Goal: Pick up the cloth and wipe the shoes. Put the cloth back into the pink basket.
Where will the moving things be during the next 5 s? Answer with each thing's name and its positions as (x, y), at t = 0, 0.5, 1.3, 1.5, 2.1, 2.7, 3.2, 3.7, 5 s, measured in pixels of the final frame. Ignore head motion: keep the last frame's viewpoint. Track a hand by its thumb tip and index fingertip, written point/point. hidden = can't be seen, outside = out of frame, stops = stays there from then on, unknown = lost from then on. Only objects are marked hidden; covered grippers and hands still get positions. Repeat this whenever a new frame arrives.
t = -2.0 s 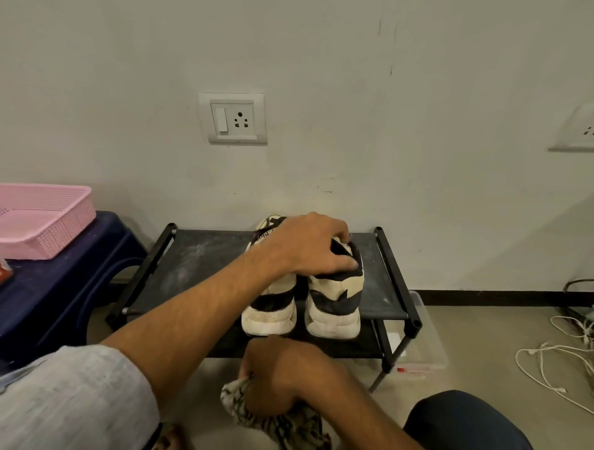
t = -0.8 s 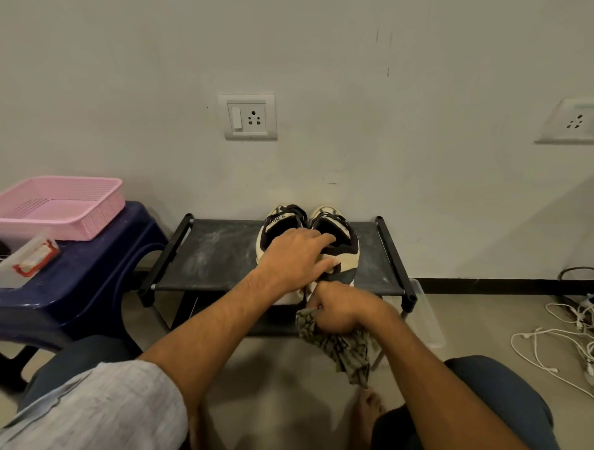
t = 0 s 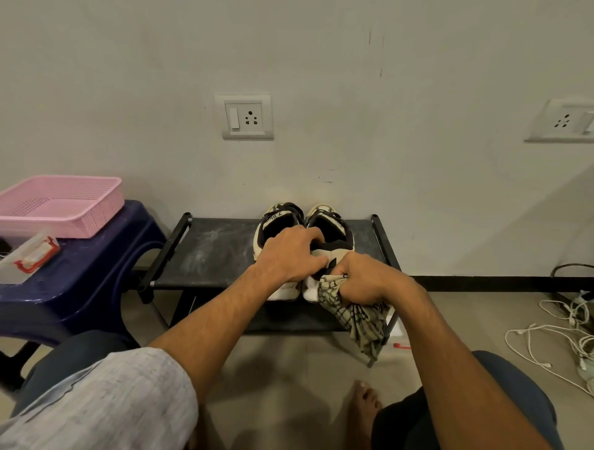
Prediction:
patterned cloth: (355, 316) (357, 305) (341, 318) (325, 318) (190, 247) (59, 174) (51, 187) (56, 210) outside
left hand: (324, 253)/(323, 238) (328, 231)/(331, 229) (299, 249)/(295, 234) (281, 264)/(278, 237) (154, 233)/(147, 200) (32, 203)/(18, 179) (25, 198)/(15, 176) (30, 212)/(31, 195) outside
right hand: (341, 288)/(336, 298) (350, 281)/(347, 283) (335, 292)/(331, 298) (322, 291)/(312, 304) (181, 225)/(165, 218) (49, 159)/(26, 144) (57, 179)/(46, 168) (68, 215)/(69, 212) (48, 272)/(37, 272)

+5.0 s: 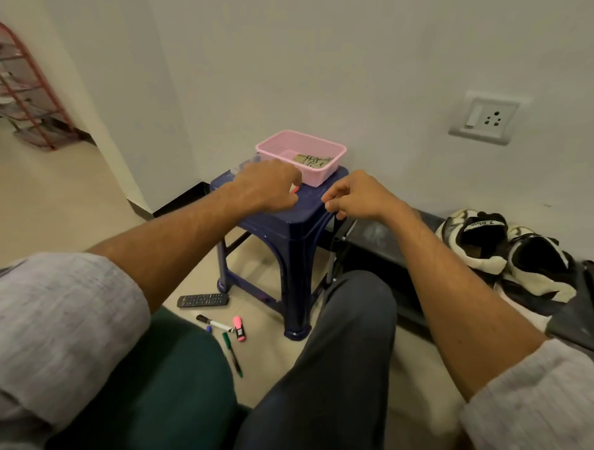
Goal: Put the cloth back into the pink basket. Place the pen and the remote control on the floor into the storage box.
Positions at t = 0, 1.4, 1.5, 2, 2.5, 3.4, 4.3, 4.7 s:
pink highlighter: (239, 328) (239, 328) (239, 328) (239, 327) (243, 332) (204, 338) (206, 348) (205, 330)
green-capped pen: (232, 354) (232, 354) (232, 354) (232, 354) (232, 354) (232, 354) (232, 348) (224, 321)
left hand: (294, 191)/(297, 182) (219, 307)/(221, 303) (218, 313)/(219, 309) (221, 330)/(221, 323) (223, 329)/(221, 324) (208, 326)/(201, 329) (210, 337)/(204, 334) (208, 322)/(204, 320)
right hand: (329, 207)/(323, 205) (237, 306)/(236, 308) (236, 313)/(234, 311) (233, 326)/(239, 313) (238, 333)/(243, 322) (219, 343)/(222, 333) (226, 342)/(233, 336) (215, 319)/(222, 314)

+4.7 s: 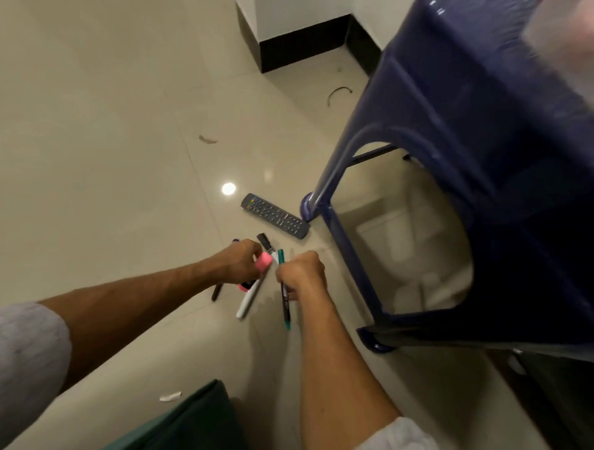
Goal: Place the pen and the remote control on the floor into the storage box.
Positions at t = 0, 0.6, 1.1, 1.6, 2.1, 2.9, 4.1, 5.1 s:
pink highlighter: (256, 271) (305, 162) hidden hidden hidden outside outside hidden
green-capped pen: (284, 289) (343, 240) hidden hidden hidden outside outside hidden
left hand: (263, 272)/(259, 260) (330, 171)/(314, 157) unknown
right hand: (273, 273)/(285, 265) (340, 191)/(349, 181) unknown

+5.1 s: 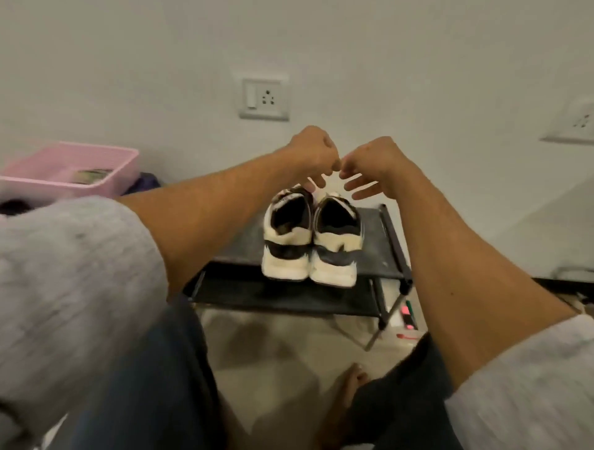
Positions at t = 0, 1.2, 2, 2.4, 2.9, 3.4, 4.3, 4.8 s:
white marker with black cap: (51, 417) (51, 417) (51, 417) (45, 420) (27, 434) outside outside outside
left hand: (335, 167)/(337, 163) outside outside (27, 438)/(24, 437) (16, 427)/(11, 437) (2, 446)/outside outside outside
right hand: (347, 169)/(344, 171) outside (45, 414)/(45, 408) (51, 418)/(51, 406) outside/(15, 444) (33, 449)/(48, 440) outside outside

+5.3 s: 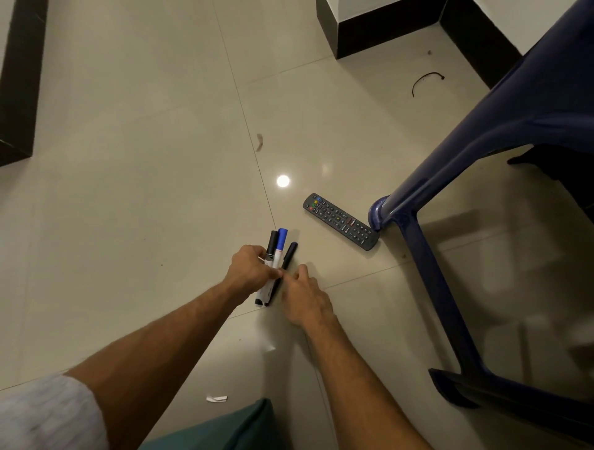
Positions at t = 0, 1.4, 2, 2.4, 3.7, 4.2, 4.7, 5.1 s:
white marker with black cap: (265, 266) (338, 181) hidden hidden hidden outside outside outside
white marker with blue cap: (276, 263) (363, 179) hidden hidden outside outside outside outside
black pen: (281, 273) hidden hidden hidden hidden outside outside outside
left hand: (283, 273)/(271, 263) (352, 193)/(355, 186) unknown
right hand: (285, 292)/(280, 270) (344, 196)/(371, 189) unknown

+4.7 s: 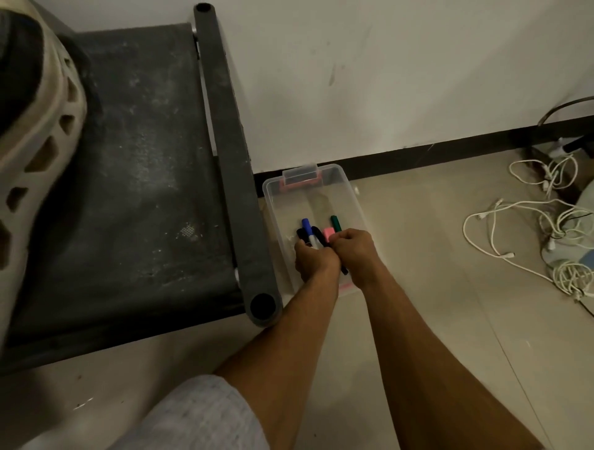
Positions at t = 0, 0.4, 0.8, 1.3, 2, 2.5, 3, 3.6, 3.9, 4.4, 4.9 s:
white marker with black cap: (305, 239) (297, 265) (297, 265) (297, 265) hidden hidden hidden hidden hidden hidden hidden
left hand: (323, 249)/(308, 241) (325, 253)/(312, 243) (375, 227)/(383, 226) unknown
right hand: (335, 241)/(329, 244) (339, 242)/(333, 243) (384, 217)/(381, 214) unknown

